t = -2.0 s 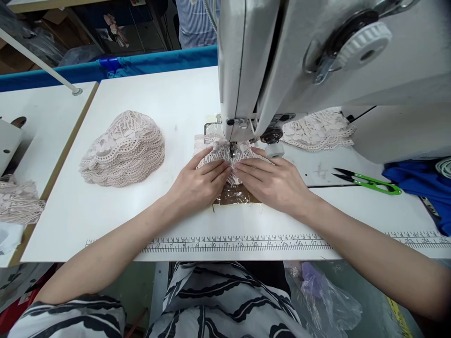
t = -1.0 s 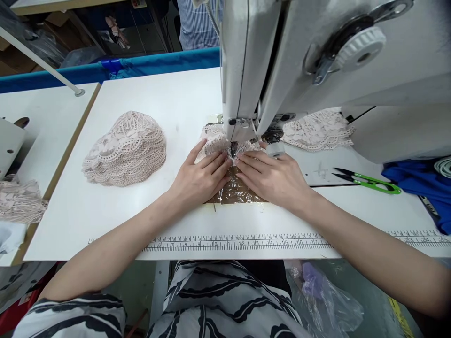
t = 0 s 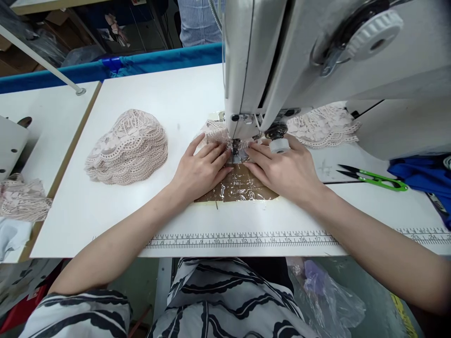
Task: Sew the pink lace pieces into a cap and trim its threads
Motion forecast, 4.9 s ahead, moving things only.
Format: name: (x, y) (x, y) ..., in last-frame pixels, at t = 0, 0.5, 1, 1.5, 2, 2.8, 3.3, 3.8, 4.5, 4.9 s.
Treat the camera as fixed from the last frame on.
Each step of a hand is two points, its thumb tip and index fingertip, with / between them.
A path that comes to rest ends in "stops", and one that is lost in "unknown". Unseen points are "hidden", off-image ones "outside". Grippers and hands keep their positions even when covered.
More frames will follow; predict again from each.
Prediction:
pink lace cap piece: (218, 134) (209, 148) (224, 192) (232, 198) (230, 201) (231, 201) (231, 201) (232, 203) (255, 234) (258, 214)
left hand: (230, 166)/(232, 151) (228, 173)/(221, 170) (219, 167)/(211, 167) (228, 174)/(233, 178) (229, 171)/(227, 178) (231, 175)/(228, 180) (230, 174)/(228, 181) (232, 177)/(234, 180) (249, 241)/(246, 241) (238, 179)/(233, 174)
right hand: (247, 161)/(244, 153) (252, 158)/(244, 154) (238, 193)/(246, 197) (251, 172)/(240, 167) (246, 178)/(243, 174) (245, 181)/(241, 173) (245, 182)/(239, 176) (249, 180)/(243, 182) (257, 231)/(262, 238) (246, 166)/(243, 171)

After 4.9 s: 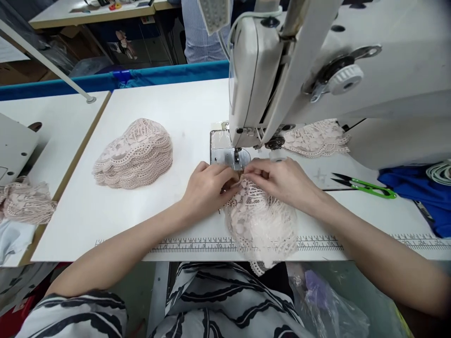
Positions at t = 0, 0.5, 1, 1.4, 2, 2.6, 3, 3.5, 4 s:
pink lace cap piece: (259, 219) (263, 214) (262, 209) (264, 209) (264, 205) (262, 206) (261, 202) stops
left hand: (239, 185)/(236, 180) (240, 193)/(248, 181) (237, 187)/(246, 177) (242, 192)/(247, 182) (239, 191)/(246, 180) (237, 186)/(246, 176) (235, 183)/(242, 174) (234, 182)/(241, 172) (234, 181)/(242, 169)
right hand: (247, 172)/(244, 177) (248, 164)/(246, 165) (246, 168)/(242, 164) (243, 169)/(240, 166) unknown

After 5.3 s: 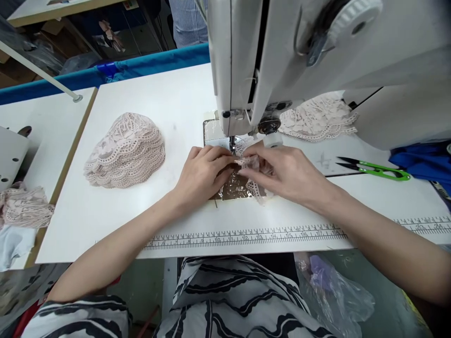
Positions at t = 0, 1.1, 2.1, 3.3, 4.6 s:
pink lace cap piece: (252, 165) (251, 161) (246, 164) (244, 159) (241, 155)
left hand: (228, 166)/(237, 160) (233, 152)/(235, 150) (235, 169)/(234, 167) (229, 173)/(238, 162) (232, 170)/(237, 155)
right hand: (246, 165)/(241, 157) (246, 145)/(242, 144) (246, 167)/(245, 170) (246, 171)/(239, 159) (246, 163)/(239, 159)

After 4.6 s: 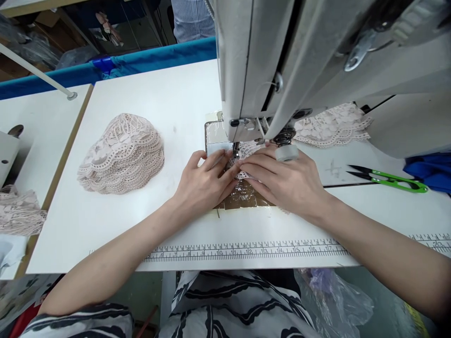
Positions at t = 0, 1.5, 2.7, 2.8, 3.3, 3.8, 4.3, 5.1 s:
pink lace cap piece: (245, 162) (249, 159) (246, 157) (245, 157) (245, 156) (244, 155) (243, 156) (246, 151)
left hand: (235, 178)/(241, 162) (232, 161)/(237, 166) (237, 187)/(239, 169) (236, 185)/(238, 168) (238, 186)/(237, 170) (236, 183)/(236, 168) (235, 178)/(234, 163) (231, 179)/(236, 168)
right hand: (251, 171)/(242, 166) (246, 159)/(241, 156) (256, 170)/(244, 170) (257, 168)/(244, 167) (244, 179)/(239, 167) (245, 175)/(239, 164) (245, 171)/(240, 159) (246, 176)/(239, 170)

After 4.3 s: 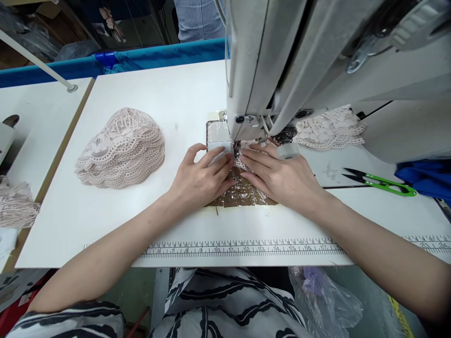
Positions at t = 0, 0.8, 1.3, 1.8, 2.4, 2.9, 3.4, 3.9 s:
pink lace cap piece: (244, 155) (247, 150) (246, 149) (246, 149) (246, 151) (257, 172) (251, 183) (212, 155)
left hand: (235, 176)/(235, 161) (231, 177)/(236, 166) (231, 175)/(237, 165) (232, 173)/(237, 162) (233, 172)/(236, 160) (239, 179)/(245, 164) (233, 181)/(238, 169) (230, 166)/(229, 144)
right hand: (245, 170)/(241, 157) (246, 174)/(239, 168) (246, 172)/(238, 165) (246, 170)/(240, 162) (246, 168)/(241, 160) (254, 155)/(245, 149) (261, 158)/(252, 157) (243, 182)/(239, 171)

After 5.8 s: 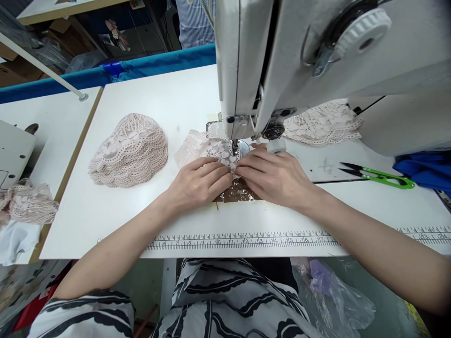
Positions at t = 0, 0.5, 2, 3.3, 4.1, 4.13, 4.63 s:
pink lace cap piece: (211, 155) (211, 156) (211, 153) (210, 144) (210, 144) (210, 143) (210, 139)
left hand: (227, 180)/(233, 178) (233, 171)/(236, 164) (226, 176)/(237, 164) (223, 167)/(234, 159) (225, 174)/(237, 167) (225, 173)/(237, 166) (226, 169)/(235, 160)
right hand: (248, 170)/(236, 172) (245, 162)/(237, 165) (248, 170)/(240, 173) (243, 169)/(237, 165) (245, 169)/(237, 169) (245, 169)/(237, 169) (245, 165)/(237, 160)

